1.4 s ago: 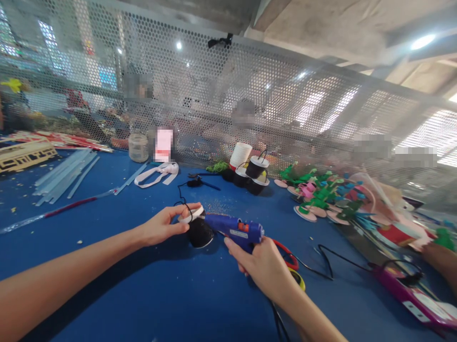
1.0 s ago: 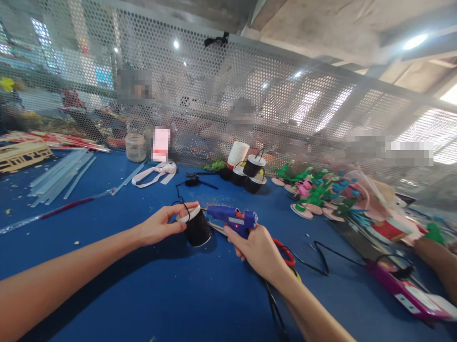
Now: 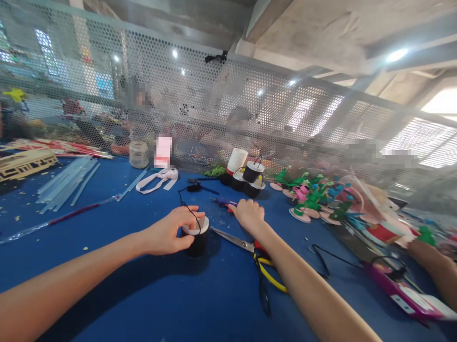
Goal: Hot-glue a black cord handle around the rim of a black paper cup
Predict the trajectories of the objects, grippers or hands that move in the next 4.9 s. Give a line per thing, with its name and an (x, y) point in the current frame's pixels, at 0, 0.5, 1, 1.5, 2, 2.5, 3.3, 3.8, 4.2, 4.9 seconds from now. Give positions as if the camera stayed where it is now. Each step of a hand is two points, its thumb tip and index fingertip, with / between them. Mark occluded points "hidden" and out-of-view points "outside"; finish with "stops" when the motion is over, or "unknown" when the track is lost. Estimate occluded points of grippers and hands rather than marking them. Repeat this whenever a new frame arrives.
black paper cup with white rim: (196, 237) (197, 240) (195, 237) (198, 243) (200, 250) (202, 250) (202, 247) (199, 248) (204, 247) (200, 251)
blue hot glue gun: (229, 204) (238, 209) stops
black cord handle: (190, 209) (189, 208) (201, 211) (212, 221) (213, 224) (215, 227) hidden hidden hidden hidden
left hand: (190, 238)/(189, 238) (193, 240)/(193, 239) (193, 234)/(200, 224) (196, 237)/(191, 235) (197, 241)/(190, 236) (195, 236)/(193, 235) (197, 240)/(199, 231) (203, 242)/(203, 240) stops
right hand: (227, 202)/(230, 210) (194, 212)/(194, 222) (209, 209)/(213, 213) (220, 228)/(219, 230) (218, 230)/(219, 233) (219, 232)/(224, 236) (219, 235)/(223, 239) (217, 237)/(221, 242) (220, 237)/(222, 240) (213, 241)/(214, 247)

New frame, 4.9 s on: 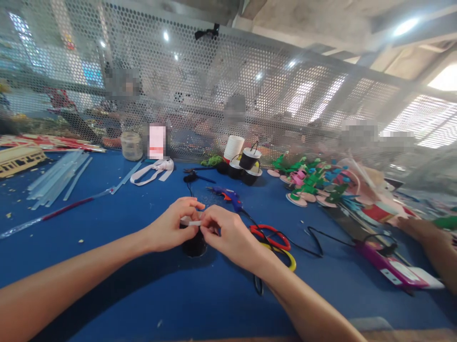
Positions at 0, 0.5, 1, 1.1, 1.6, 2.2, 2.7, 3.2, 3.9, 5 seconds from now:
black paper cup with white rim: (193, 238) (198, 225) stops
blue hot glue gun: (229, 197) (229, 197) (227, 194) (228, 192) (236, 216) (232, 220) (233, 221) (234, 220) (232, 222) (236, 216)
left hand: (197, 229)/(195, 229) (193, 222)/(188, 222) (192, 224)/(188, 224) (192, 223)/(187, 223) (192, 214)/(186, 217) (194, 215)/(187, 219) (195, 216)/(184, 220) stops
right hand: (206, 229)/(207, 234) (244, 190)/(241, 193) (228, 194)/(230, 191) (229, 194)/(232, 189) (223, 225)/(224, 228) (221, 231)/(226, 237) (222, 230)/(232, 240) (220, 232)/(229, 241) (221, 233)/(228, 241) (226, 226)/(233, 238)

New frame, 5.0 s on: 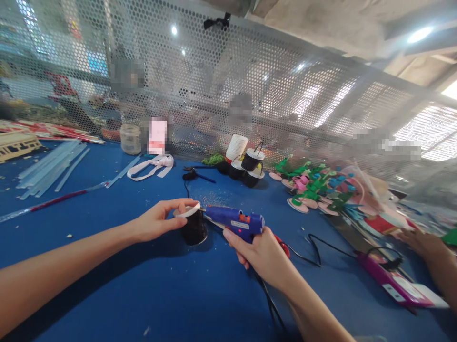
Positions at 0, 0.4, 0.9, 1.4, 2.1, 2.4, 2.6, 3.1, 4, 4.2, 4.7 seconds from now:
black paper cup with white rim: (193, 225) (193, 224) (192, 225) (193, 225) (192, 224) (187, 221) (187, 224) (184, 223) (183, 237) (182, 237) (187, 239)
blue hot glue gun: (236, 221) (234, 226) (230, 229) (237, 218) (244, 201) (246, 181) (237, 180) (234, 183) (225, 195) stops
left hand: (190, 219)/(177, 222) (191, 218)/(181, 221) (190, 217)/(182, 221) (189, 219)/(178, 223) (186, 219)/(178, 221) (182, 222)/(179, 221) (182, 225)/(178, 224) (184, 216)/(173, 216) (185, 226)/(177, 226) (184, 224)/(176, 224) (181, 223)/(176, 223)
right hand: (223, 230)/(230, 242) (218, 237)/(226, 245) (215, 239)/(224, 248) (223, 229)/(231, 242) (232, 211)/(235, 214) (238, 183)/(240, 192) (232, 180)/(230, 187) (205, 201)/(207, 202) (208, 218)/(211, 222) (207, 219)/(212, 227) (206, 219)/(201, 217)

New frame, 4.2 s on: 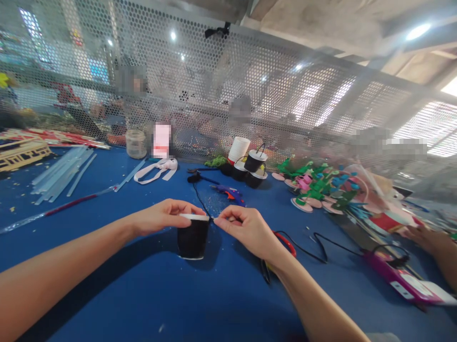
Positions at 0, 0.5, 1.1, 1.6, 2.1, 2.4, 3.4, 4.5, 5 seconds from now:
black paper cup with white rim: (193, 237) (197, 238) (196, 236) (192, 240) (196, 236) (195, 236) (195, 243) (196, 229) (195, 218)
blue hot glue gun: (232, 196) (232, 196) (232, 196) (232, 196) (232, 196) (232, 196) (232, 196) (228, 193) (241, 195)
black cord handle: (204, 206) (201, 201) (202, 203) (201, 201) (201, 199) (201, 200) (191, 204) (196, 211) (193, 201)
left hand: (194, 224)/(186, 224) (192, 223)/(186, 223) (192, 227)/(192, 221) (199, 231)/(197, 231) (199, 226)/(197, 225) (197, 228)/(196, 224) (199, 233)/(195, 233) (196, 223)/(190, 225) (193, 211)/(187, 212)
right hand: (215, 220)/(220, 227) (214, 219)/(209, 217) (210, 221)/(210, 227) (206, 227)/(201, 233) (211, 223)/(203, 221) (209, 224)/(201, 223) (183, 179)/(175, 181) (231, 196)/(233, 193) (232, 209)/(231, 208)

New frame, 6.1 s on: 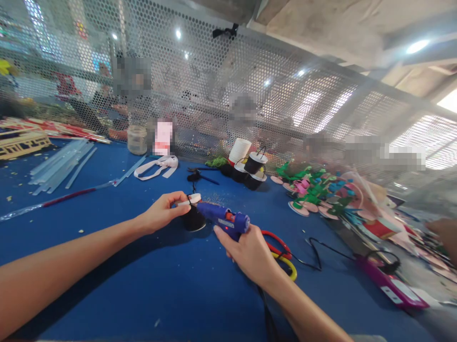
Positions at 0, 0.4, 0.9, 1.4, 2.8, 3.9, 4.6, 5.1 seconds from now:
blue hot glue gun: (226, 219) (231, 214) (227, 217) (227, 217) (227, 219) (231, 215) (232, 208) (242, 190)
right hand: (216, 226)/(225, 238) (218, 223)/(227, 237) (216, 225)/(224, 237) (216, 226)/(225, 239) (216, 228)/(225, 241) (220, 222)/(228, 236) (221, 215)/(229, 231) (234, 198)/(238, 202)

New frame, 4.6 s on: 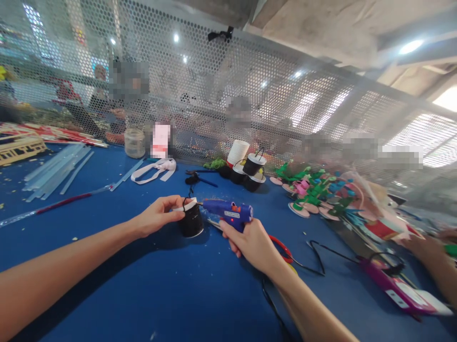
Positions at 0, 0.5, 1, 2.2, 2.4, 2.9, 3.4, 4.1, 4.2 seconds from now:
black paper cup with white rim: (190, 219) (189, 218) (189, 225) (191, 236) (190, 236) (188, 235) (184, 238) stops
blue hot glue gun: (231, 212) (241, 193) (224, 196) (227, 202) stops
black cord handle: (186, 200) (187, 200) (192, 207) (197, 199) stops
left hand: (190, 212)/(176, 213) (187, 214)/(177, 216) (184, 226)/(182, 225) (189, 222)/(183, 220) (187, 223)/(183, 221) (184, 221)/(180, 222) (193, 229)/(189, 228) stops
right hand: (220, 220)/(227, 236) (232, 201)/(237, 205) (221, 193)/(225, 201) (209, 213)/(217, 220) (209, 214)/(215, 221) (205, 219)/(213, 223) (199, 219)/(203, 225) (199, 221)/(204, 230) (198, 223)/(203, 231)

